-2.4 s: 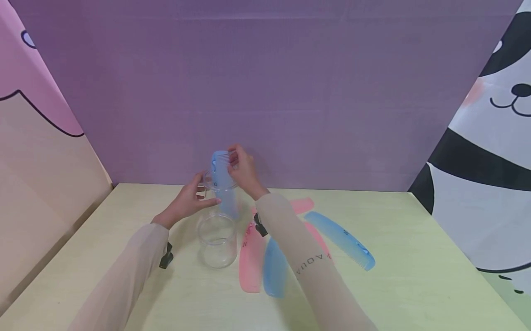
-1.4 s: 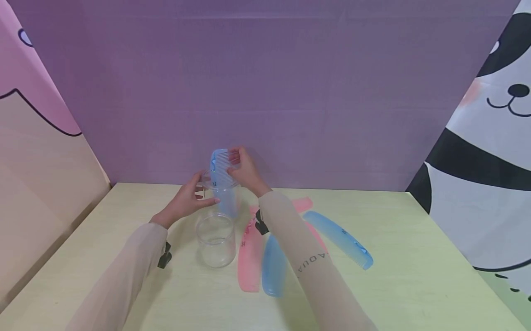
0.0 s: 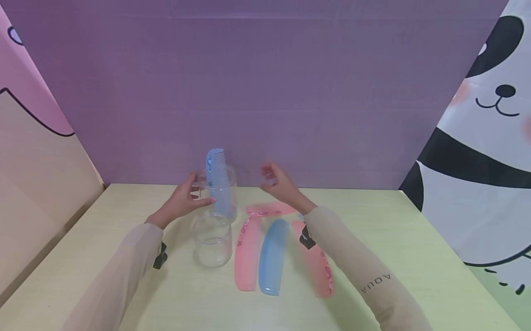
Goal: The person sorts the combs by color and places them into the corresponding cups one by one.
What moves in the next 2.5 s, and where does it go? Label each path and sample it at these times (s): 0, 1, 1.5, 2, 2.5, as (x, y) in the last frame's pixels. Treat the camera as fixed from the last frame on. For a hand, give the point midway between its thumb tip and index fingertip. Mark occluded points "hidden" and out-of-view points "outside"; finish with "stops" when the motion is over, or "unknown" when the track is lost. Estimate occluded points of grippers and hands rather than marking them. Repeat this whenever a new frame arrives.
right hand: (272, 177) (320, 208) (330, 215) stops

